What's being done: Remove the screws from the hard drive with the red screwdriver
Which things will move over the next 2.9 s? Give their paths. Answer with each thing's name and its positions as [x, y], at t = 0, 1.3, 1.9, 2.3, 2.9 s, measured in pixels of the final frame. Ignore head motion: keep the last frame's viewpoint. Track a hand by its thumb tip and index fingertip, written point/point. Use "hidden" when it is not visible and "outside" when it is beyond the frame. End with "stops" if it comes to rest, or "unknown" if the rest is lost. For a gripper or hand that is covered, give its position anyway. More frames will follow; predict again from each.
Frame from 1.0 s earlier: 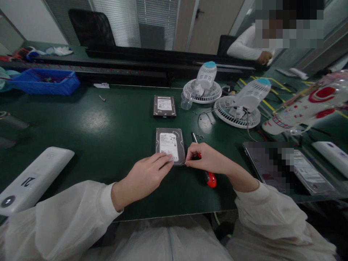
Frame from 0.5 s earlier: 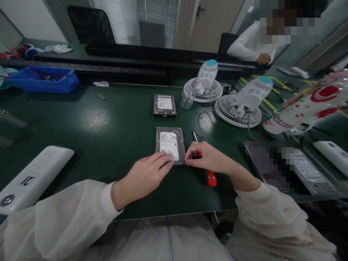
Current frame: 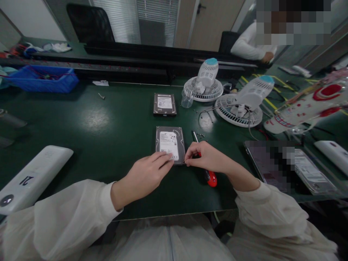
left hand: [163, 167]/[173, 162] [175, 169]/[183, 163] stops

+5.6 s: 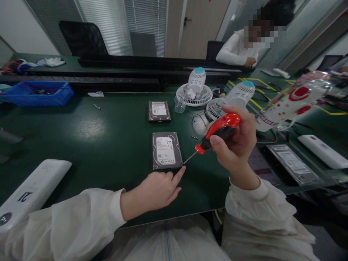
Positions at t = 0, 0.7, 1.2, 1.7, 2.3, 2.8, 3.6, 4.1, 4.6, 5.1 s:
red and black screwdriver: [213, 136] [202, 138] [211, 136] [211, 136] [212, 139] [192, 138] [193, 134] [198, 133] [197, 134] [196, 137]
right hand: [210, 137]/[221, 108] [191, 140]/[197, 117] [203, 139]/[221, 111] [202, 139]/[221, 113] [202, 142]/[225, 115] [192, 148]/[183, 117] [187, 139]/[177, 126] [194, 138]/[174, 122] [186, 144]/[181, 121] [192, 143]/[181, 125]

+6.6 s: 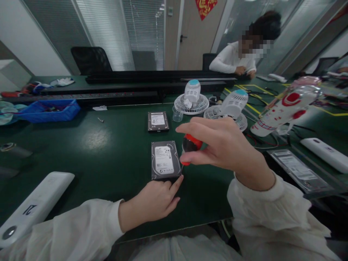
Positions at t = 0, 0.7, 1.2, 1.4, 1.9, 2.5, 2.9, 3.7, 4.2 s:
red and black screwdriver: [190, 146] [191, 147] [188, 147] [186, 145] [189, 143] [187, 142] [192, 138] [192, 139] [191, 142]
right hand: [179, 156]/[177, 134] [181, 152]/[174, 131] [181, 152]/[170, 127] [186, 146]/[169, 126] [181, 146]/[177, 130] [178, 146]/[182, 133] [185, 138]/[186, 130] [186, 138]/[186, 129] [185, 141]/[184, 133]

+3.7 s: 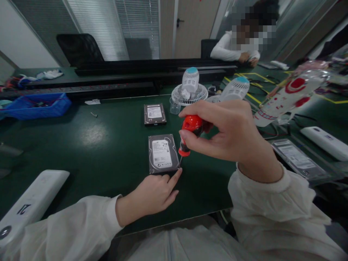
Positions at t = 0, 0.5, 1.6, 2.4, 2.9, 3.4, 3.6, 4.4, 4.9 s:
red and black screwdriver: [189, 130] [189, 133] [178, 141] [176, 141] [175, 142] [179, 140] [181, 139] [178, 137] [177, 140]
right hand: [182, 130]/[183, 120] [182, 133]/[181, 125] [177, 146]/[156, 123] [174, 149]/[157, 126] [179, 147]/[152, 124] [172, 149]/[164, 128] [171, 150]/[160, 122] [173, 146]/[157, 118] [169, 155]/[156, 121]

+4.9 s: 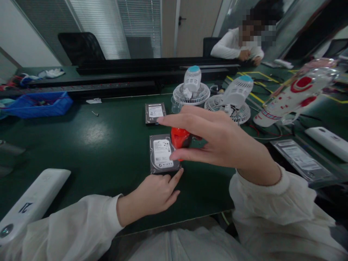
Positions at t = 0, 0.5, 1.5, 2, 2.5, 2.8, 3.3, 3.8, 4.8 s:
red and black screwdriver: [180, 141] [178, 140] [182, 137] [182, 138] [188, 139] [185, 141] [183, 137] stops
right hand: [172, 156]/[158, 121] [174, 155]/[160, 121] [183, 140]/[162, 120] [178, 145]/[163, 119] [173, 150]/[166, 120] [185, 142]/[165, 124] [182, 140]/[161, 118] [179, 141]/[165, 121] [179, 143]/[172, 127]

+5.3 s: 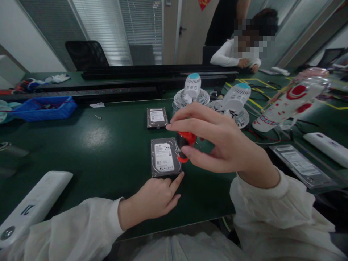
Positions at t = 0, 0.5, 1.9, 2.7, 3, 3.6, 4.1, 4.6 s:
right hand: [183, 148]/[170, 133] [184, 150]/[165, 130] [184, 150]/[167, 128] [185, 148]/[178, 132] [182, 147]/[172, 128] [182, 146]/[174, 126] stops

